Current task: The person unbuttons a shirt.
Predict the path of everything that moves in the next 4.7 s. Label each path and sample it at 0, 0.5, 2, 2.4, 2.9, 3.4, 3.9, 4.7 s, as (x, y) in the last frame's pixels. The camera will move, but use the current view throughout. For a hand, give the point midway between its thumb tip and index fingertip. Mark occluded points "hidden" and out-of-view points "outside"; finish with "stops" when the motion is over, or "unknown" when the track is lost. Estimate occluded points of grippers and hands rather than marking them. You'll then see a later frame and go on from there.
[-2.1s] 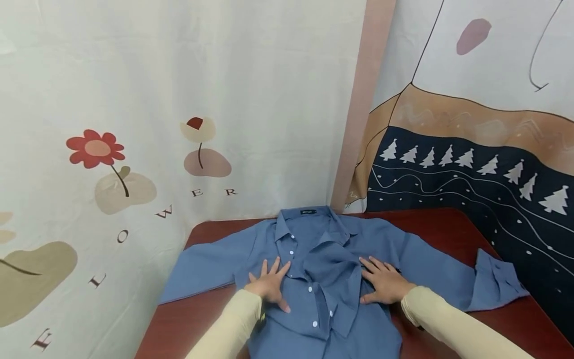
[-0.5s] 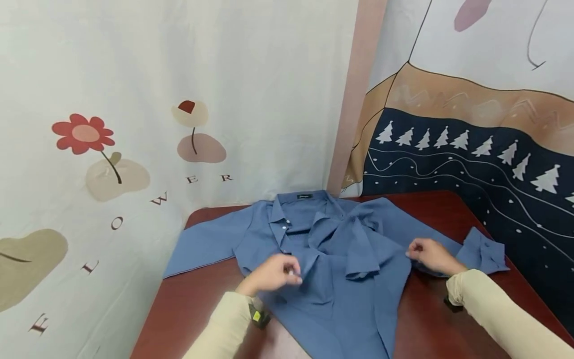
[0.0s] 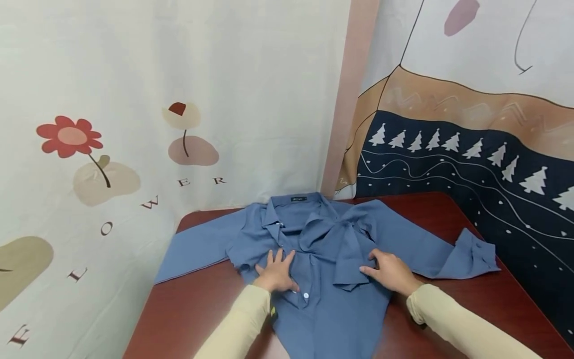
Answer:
blue button-up shirt: (323, 271) (312, 271) (312, 267) (313, 267) (314, 271) (314, 272) (310, 277) (312, 277)
left hand: (288, 270) (281, 251) (337, 279) (322, 281) (336, 315) (261, 259) (254, 260) (275, 271)
right hand: (357, 264) (332, 260) (357, 292) (368, 290) unknown

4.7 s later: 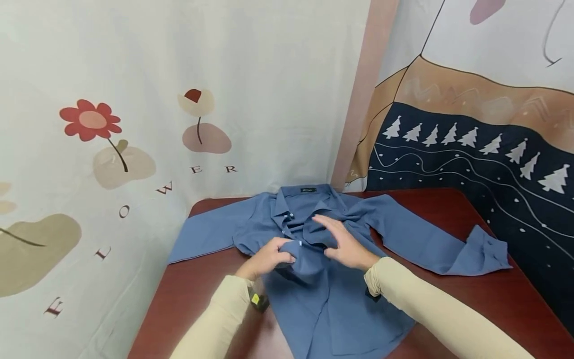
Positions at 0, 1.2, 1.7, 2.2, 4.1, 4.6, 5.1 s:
left hand: (285, 260) (261, 236) (259, 270) (340, 296) (235, 313) (268, 259) (273, 271)
right hand: (310, 235) (322, 304) (312, 295) (316, 217) (397, 274) (355, 256) (346, 272)

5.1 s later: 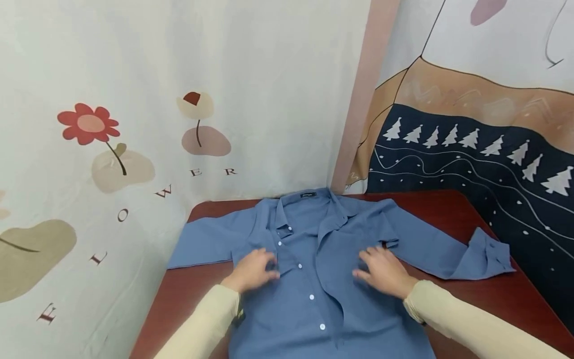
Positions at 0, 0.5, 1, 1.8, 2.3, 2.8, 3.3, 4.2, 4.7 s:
left hand: (273, 274) (289, 260) (299, 285) (268, 240) (285, 257) (285, 249) (284, 241) (295, 246) (316, 246)
right hand: (347, 275) (312, 270) unknown

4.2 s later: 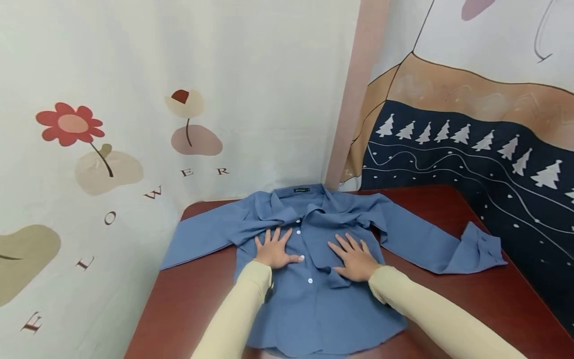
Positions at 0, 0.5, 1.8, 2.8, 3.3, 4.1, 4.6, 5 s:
left hand: (290, 245) (311, 245) (305, 235) (276, 239) (275, 241) (281, 256) (280, 261) (281, 280)
right hand: (325, 258) (333, 325) (321, 314) (302, 340) (299, 339) (320, 280) (325, 271) (332, 289)

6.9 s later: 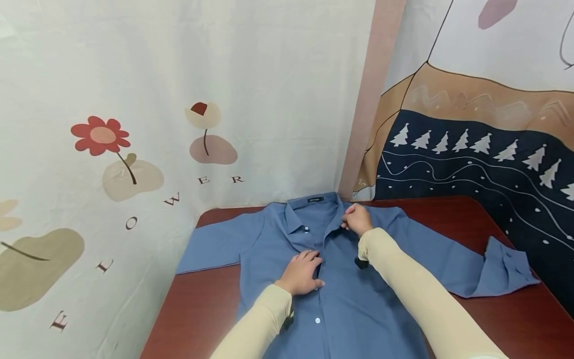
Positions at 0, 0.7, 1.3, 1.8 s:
left hand: (316, 271) (317, 266) (292, 224) (296, 223)
right hand: (337, 217) (312, 241) (292, 288) (292, 299)

